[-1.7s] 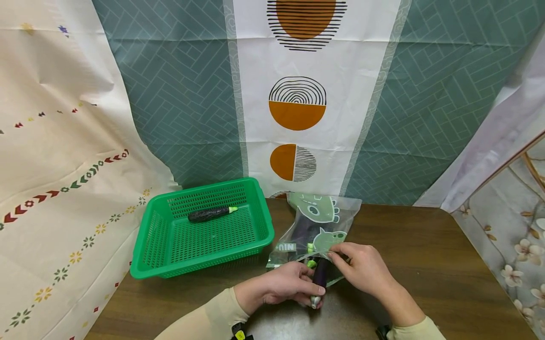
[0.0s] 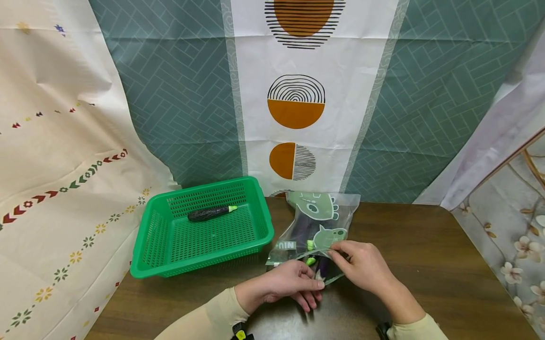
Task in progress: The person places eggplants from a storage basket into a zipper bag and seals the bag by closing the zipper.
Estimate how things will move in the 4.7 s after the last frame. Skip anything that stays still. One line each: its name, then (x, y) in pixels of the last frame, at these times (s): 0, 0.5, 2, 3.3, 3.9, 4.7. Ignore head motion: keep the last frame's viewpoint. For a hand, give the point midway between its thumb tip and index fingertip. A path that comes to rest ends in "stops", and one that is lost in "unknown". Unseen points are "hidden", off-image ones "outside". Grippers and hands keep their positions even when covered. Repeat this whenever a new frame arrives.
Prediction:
purple eggplant with pale tip: (323, 263) (323, 259) (326, 250) hidden hidden hidden
left hand: (321, 291) (322, 285) (329, 274) (324, 280) (297, 246) (269, 210)

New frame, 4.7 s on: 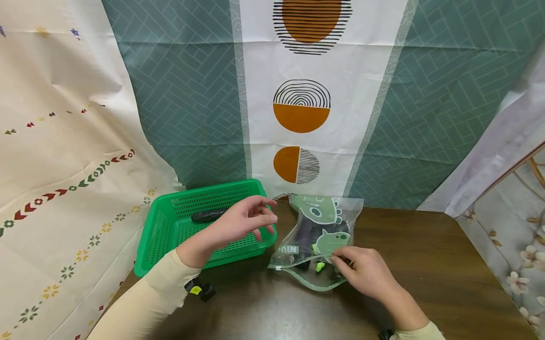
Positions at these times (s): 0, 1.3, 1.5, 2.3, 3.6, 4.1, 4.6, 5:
dark eggplant with green stem: (211, 215) (211, 215) (211, 215) (211, 215) (218, 215) (219, 217) (221, 215) (222, 214)
left hand: (274, 212) (242, 199) (237, 200) (227, 208) (216, 220) (217, 223) (220, 219) (222, 217)

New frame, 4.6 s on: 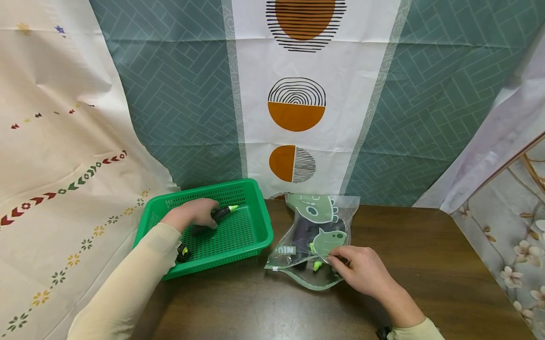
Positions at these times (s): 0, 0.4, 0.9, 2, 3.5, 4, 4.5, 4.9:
dark eggplant with green stem: (216, 216) (218, 215) (220, 209) (225, 194) (228, 177) (238, 185) (246, 194) (254, 202)
left hand: (216, 219) (218, 218) (221, 211) (225, 193) (226, 174) (236, 181) (245, 189) (254, 197)

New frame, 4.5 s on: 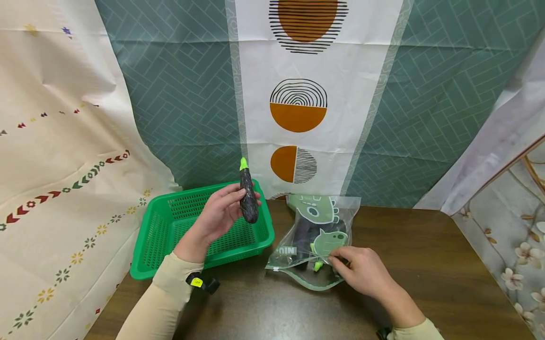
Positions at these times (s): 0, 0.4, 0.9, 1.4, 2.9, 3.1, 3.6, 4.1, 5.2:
dark eggplant with green stem: (248, 194) (256, 202) (269, 214) (279, 226) (302, 266) (302, 270) (300, 285) (299, 291) (309, 284)
left hand: (247, 189) (256, 197) (269, 210) (279, 222) (304, 264) (306, 268) (304, 284) (302, 291) (312, 284)

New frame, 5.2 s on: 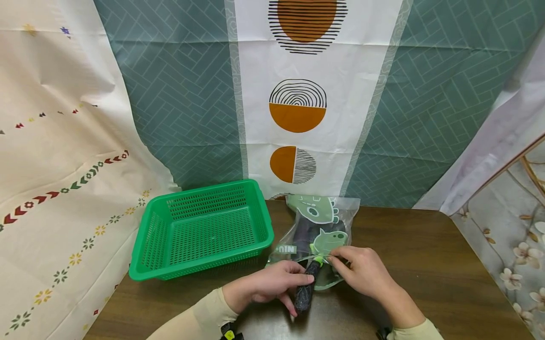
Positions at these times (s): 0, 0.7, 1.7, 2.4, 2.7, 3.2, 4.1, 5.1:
dark eggplant with green stem: (308, 284) (311, 279) (312, 272) (314, 265) (316, 263) (315, 260) (314, 255) hidden
left hand: (311, 285) (315, 283) (309, 277) (314, 285) (314, 285) (312, 281) (312, 277) (287, 274)
right hand: (327, 260) (327, 260) (327, 261) (327, 261) (327, 261) (327, 261) (328, 260) (337, 252)

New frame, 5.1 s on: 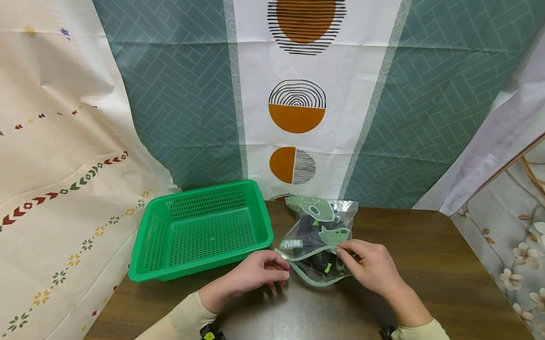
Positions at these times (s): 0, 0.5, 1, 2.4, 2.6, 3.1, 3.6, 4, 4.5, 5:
clear zipper bag with green cartoon print: (318, 237) (319, 237) (319, 238) (323, 241) (324, 241) (326, 241) stops
left hand: (287, 275) (281, 269) (279, 254) (284, 264) (284, 264) (284, 265) (287, 268) (288, 271) (291, 276) (293, 280)
right hand: (336, 253) (338, 248) (341, 248) (334, 253) (326, 255) (310, 268) (299, 277) (296, 279) stops

